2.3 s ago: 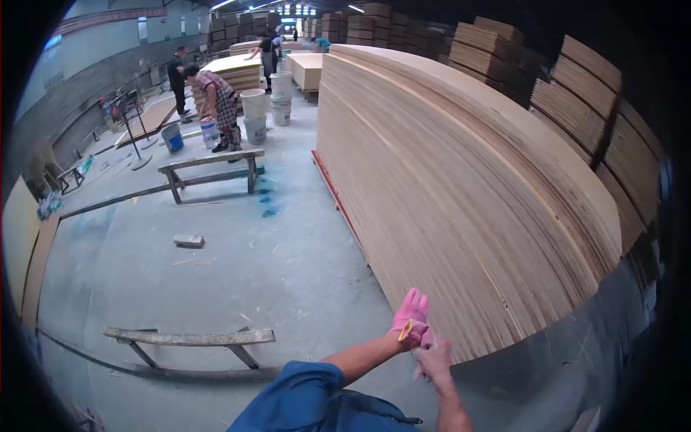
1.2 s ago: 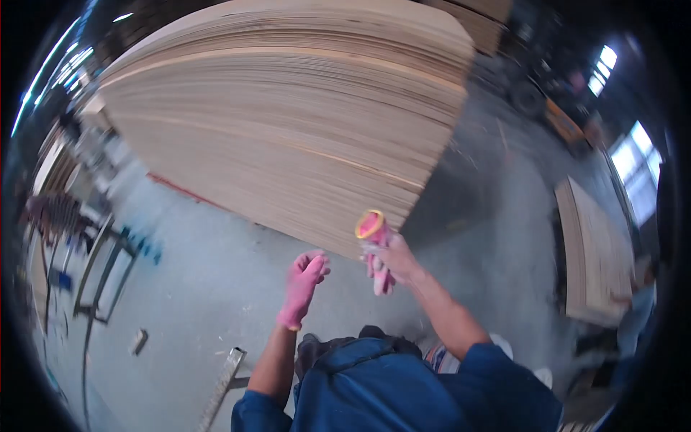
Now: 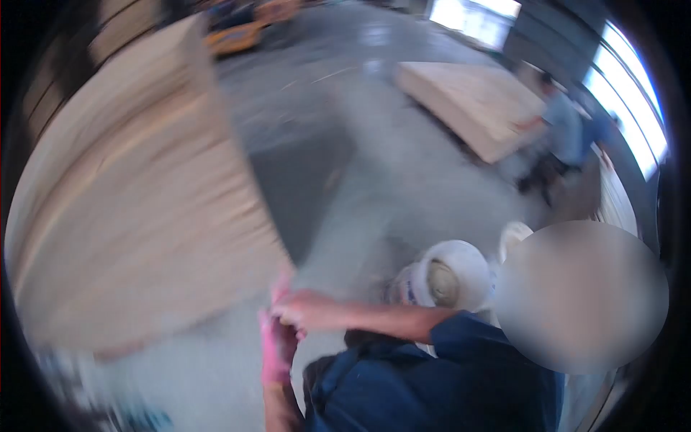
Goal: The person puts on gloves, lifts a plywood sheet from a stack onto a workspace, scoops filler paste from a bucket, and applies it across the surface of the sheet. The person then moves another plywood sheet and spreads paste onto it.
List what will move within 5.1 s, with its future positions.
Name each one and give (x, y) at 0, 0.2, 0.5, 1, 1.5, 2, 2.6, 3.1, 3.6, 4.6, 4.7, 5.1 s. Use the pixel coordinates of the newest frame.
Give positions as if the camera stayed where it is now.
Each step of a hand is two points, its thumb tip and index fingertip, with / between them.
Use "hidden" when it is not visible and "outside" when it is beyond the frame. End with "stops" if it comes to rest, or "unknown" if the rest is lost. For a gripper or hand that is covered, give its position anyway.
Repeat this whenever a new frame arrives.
left hand: (264, 306)/(290, 293) (274, 305)/(305, 293) (296, 300)/(319, 316) (353, 308)/(345, 301) (359, 318)/(355, 323) (337, 328)/(334, 330) (317, 328)/(314, 336) (315, 345)/(300, 336) (307, 345)/(306, 351) (257, 339)/(239, 321) (273, 321)/(258, 306) (317, 229)/(309, 226)
right hand: (287, 324)/(278, 320) (305, 311)/(293, 299) (313, 303)/(302, 294) (357, 291)/(356, 292) (354, 304)/(352, 300) (327, 281)/(323, 276) (245, 268)/(236, 281) (244, 297)/(241, 311) (250, 278)/(235, 295) (238, 307)/(234, 290) (250, 304)/(246, 289) (269, 191)/(264, 187)

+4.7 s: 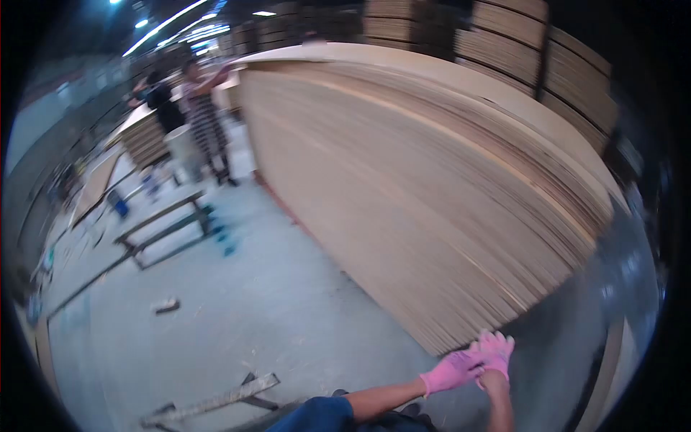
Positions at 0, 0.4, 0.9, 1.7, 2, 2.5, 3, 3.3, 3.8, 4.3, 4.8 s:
large plywood sheet: (443, 69) (443, 69) (506, 104) (386, 158) (319, 217) (207, 332) (164, 355) (164, 355) (182, 393) (151, 400) (168, 391)
left hand: (482, 373)/(488, 357) (550, 363)/(550, 356) (589, 231)/(590, 203) unknown
right hand: (476, 349)/(482, 339) (554, 317)/(551, 311) (626, 190)/(619, 191) outside (550, 391)/(544, 373) outside outside outside outside outside outside

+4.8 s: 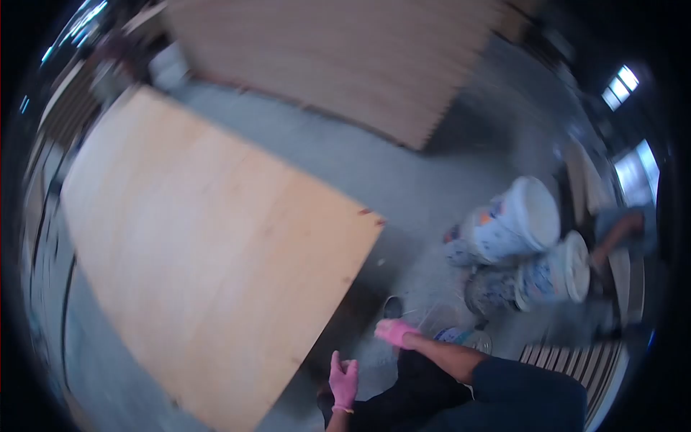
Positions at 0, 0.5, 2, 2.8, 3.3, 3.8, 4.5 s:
metal putty scraper: hidden (565, 319) (484, 349) (517, 338) (565, 236) (524, 208) (513, 205)
left hand: (354, 363)/(338, 354) (521, 285)/(524, 278) (496, 329)/(490, 326) (539, 323)/(535, 326) (560, 219)/(555, 224) (522, 187)/(519, 178) (523, 188)/(520, 182)
right hand: (375, 334)/(377, 330) (484, 277)/(485, 268) (489, 345)/(494, 346) (537, 343)/(534, 341) (574, 222)/(567, 224) (523, 208)/(521, 213) (514, 201)/(513, 201)

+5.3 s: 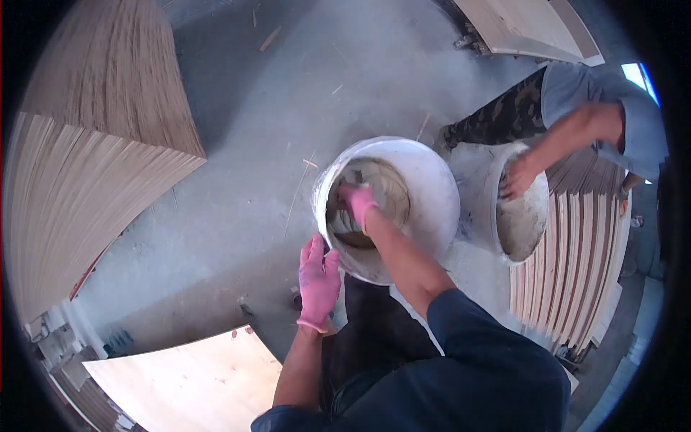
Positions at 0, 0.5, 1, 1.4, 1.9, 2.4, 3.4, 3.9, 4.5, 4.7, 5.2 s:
metal putty scraper: (341, 194) (366, 195) outside outside outside outside outside (276, 423) outside outside outside
left hand: (333, 257)/(318, 237) (325, 274)/(307, 259) outside outside outside outside outside outside outside outside outside
right hand: (342, 194)/(344, 191) (377, 196)/(363, 188) outside outside outside outside outside (275, 426)/(274, 419) outside outside outside

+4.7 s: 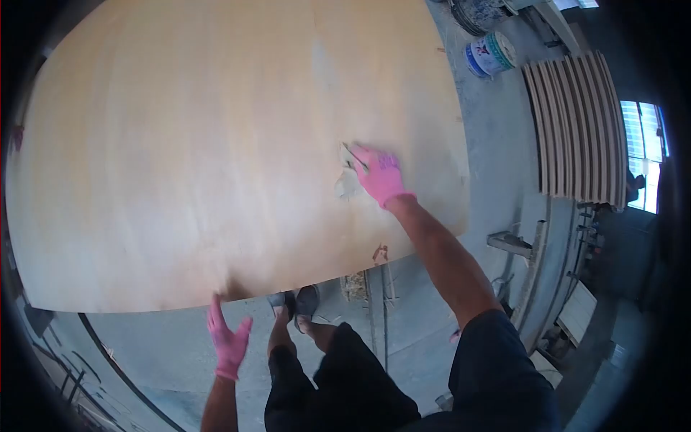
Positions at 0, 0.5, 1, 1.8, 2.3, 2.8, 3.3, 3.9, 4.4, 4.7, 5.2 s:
metal putty scraper: (352, 161) (332, 272) (457, 212) (326, 241) (104, 127) (95, 205) (117, 289) (90, 294) (98, 313) (102, 312) (128, 273)
left hand: (249, 322)/(214, 296) (236, 314)/(213, 293) (269, 231)/(212, 199) (256, 245)/(214, 206) (71, 237)/(52, 228) (71, 238)/(53, 229) (108, 359)/(98, 338) (100, 368)/(95, 355) (87, 350)/(84, 340) (63, 284)/(49, 274) (66, 282)/(50, 269)
right hand: (359, 172)/(353, 150) (338, 285)/(335, 268) (463, 209)/(458, 205) (324, 242)/(324, 234) (98, 124)/(113, 117) (97, 215)/(95, 202) (124, 296)/(115, 283) (89, 297)/(91, 293) (101, 319)/(95, 309) (101, 316)/(101, 306) (123, 275)/(130, 264)

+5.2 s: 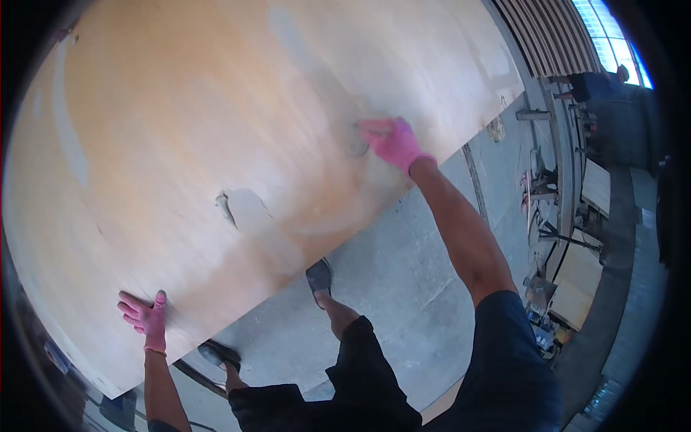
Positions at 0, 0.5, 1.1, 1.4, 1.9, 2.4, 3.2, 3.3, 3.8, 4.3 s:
metal putty scraper: (367, 134) (212, 211) (137, 249) (73, 177) (129, 304) (170, 366) (36, 294) (39, 304) (79, 355) (108, 394)
left hand: (163, 293)/(121, 294) (160, 295)/(118, 297) (101, 323)/(80, 327) (96, 330)/(76, 330) (111, 358)/(84, 347) (119, 363)/(94, 356) (83, 362)/(71, 359) (83, 363)/(72, 360) (108, 407)/(96, 398) (121, 424)/(116, 420)
right hand: (364, 137)/(364, 123) (212, 214)/(211, 193) (142, 262)/(136, 244) (65, 178)/(76, 157) (136, 308)/(124, 295) (175, 368)/(159, 359) (35, 296)/(34, 286) (38, 307)/(37, 298) (81, 359)/(76, 352) (110, 397)/(104, 390)

